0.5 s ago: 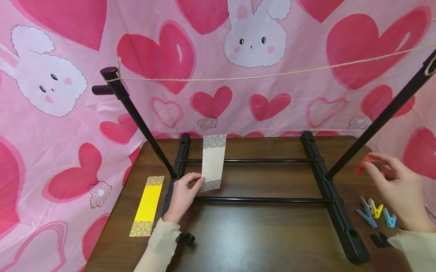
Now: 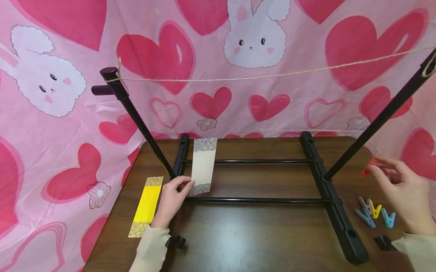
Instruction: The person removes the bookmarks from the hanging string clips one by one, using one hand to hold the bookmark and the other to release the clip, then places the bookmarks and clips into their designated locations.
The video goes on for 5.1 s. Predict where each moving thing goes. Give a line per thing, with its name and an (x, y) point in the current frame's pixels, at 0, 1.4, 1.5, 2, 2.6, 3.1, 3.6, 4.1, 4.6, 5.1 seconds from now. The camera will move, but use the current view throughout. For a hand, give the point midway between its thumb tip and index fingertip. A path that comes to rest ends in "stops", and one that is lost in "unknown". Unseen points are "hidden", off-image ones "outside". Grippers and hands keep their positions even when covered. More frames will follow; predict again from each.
cream bookmark with patterned ends: (203, 167) (173, 172) (172, 173) (161, 180) (150, 186) (143, 198) (146, 202) (147, 204) stops
red clothespin: (368, 169) (372, 178) (373, 178) (374, 183) (378, 186) (379, 187) (379, 189) (377, 190) (372, 191) (363, 196)
left hand: (193, 184) (162, 190) (161, 191) (150, 197) (139, 206) (129, 213) (130, 215) stops
right hand: (377, 164) (384, 173) (384, 173) (385, 176) (389, 181) (391, 182) (391, 183) (388, 184) (382, 187) (370, 190)

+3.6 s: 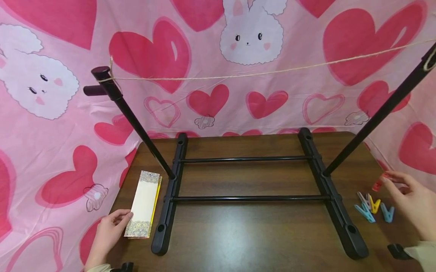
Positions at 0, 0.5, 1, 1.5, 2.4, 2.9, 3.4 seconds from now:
red clothespin: (379, 184) (376, 185) (371, 187) (362, 192) (351, 197) (355, 199) (356, 199)
right hand: (390, 178) (387, 179) (381, 182) (369, 185) (355, 189) (355, 192) (352, 194)

